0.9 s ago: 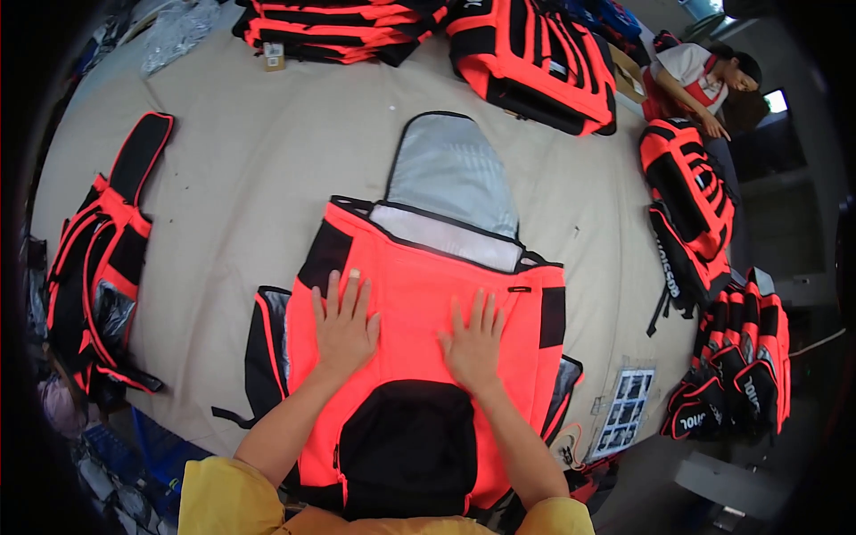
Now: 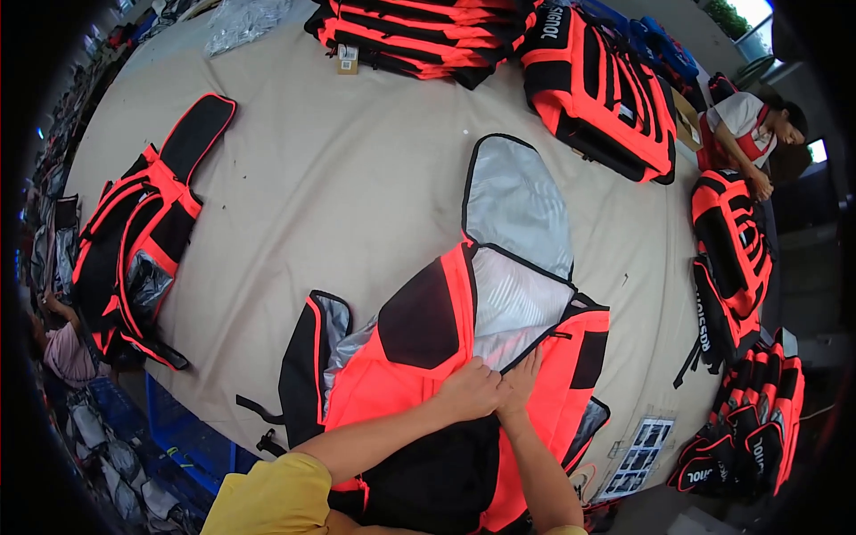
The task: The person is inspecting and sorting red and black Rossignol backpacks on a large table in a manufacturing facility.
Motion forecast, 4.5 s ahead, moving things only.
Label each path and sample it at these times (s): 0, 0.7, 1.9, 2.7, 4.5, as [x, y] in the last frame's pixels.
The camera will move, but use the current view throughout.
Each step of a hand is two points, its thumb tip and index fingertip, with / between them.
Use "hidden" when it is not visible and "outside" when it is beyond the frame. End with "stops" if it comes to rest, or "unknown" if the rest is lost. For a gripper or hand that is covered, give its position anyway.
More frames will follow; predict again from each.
red and black backpack: [455, 381] [465, 380] [452, 382] [446, 377] [434, 357]
left hand: [501, 393]/[491, 393] [500, 393]/[486, 395] [462, 344]/[448, 349] [474, 358]/[454, 365] [461, 285]/[454, 276]
right hand: [489, 368]/[505, 349] [484, 371]/[498, 358] [443, 401]/[463, 411] [474, 387]/[489, 400] [524, 342]/[509, 333]

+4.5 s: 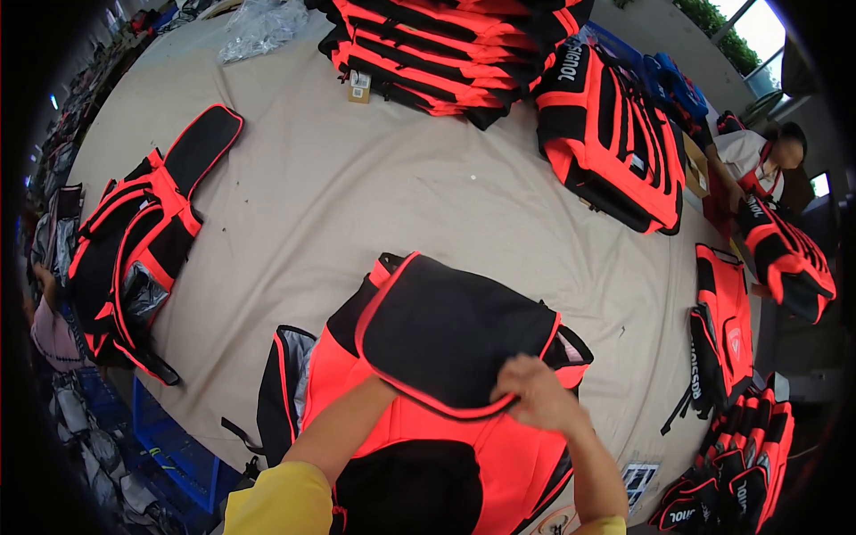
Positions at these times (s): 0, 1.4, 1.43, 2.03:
red and black backpack: [431, 401] [455, 418] [446, 413] [451, 449]
left hand: [464, 331]/[458, 322] [450, 305]/[438, 305] [442, 301]/[431, 302] [380, 446]/[405, 436]
right hand: [521, 396]/[507, 388] [501, 529]/[501, 524] [483, 532]/[483, 528] outside

